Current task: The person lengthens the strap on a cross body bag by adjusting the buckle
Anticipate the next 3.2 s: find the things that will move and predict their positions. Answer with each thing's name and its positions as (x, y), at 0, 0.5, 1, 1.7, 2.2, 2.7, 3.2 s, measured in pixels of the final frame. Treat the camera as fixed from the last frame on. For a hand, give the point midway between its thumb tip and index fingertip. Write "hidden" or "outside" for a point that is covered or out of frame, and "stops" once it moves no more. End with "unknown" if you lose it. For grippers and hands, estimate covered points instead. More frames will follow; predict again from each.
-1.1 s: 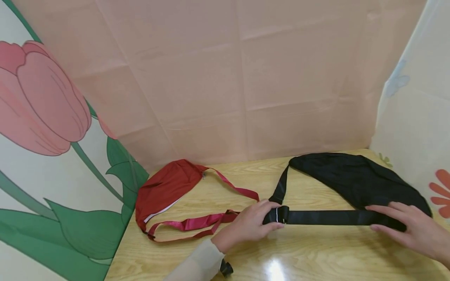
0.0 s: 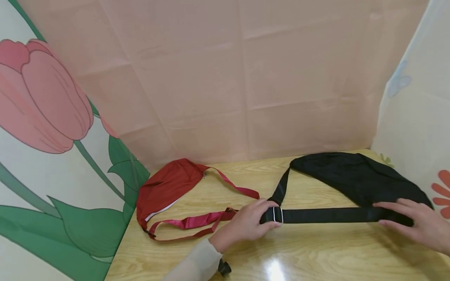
left hand: (288, 215) (288, 216) (297, 236) (296, 249) (289, 249) (280, 249) (278, 248)
right hand: (387, 217) (388, 226) (383, 234) (366, 199) (353, 188) (350, 187) (351, 182)

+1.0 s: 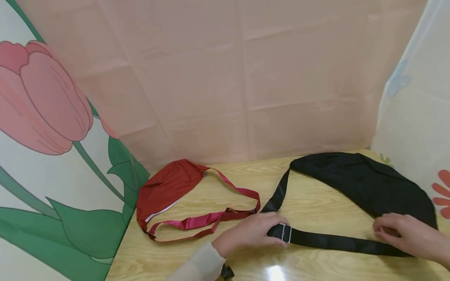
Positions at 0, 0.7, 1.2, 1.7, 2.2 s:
left hand: (297, 237) (296, 249) (289, 250) (281, 249) (278, 248)
right hand: (384, 235) (366, 200) (353, 188) (350, 187) (352, 182)

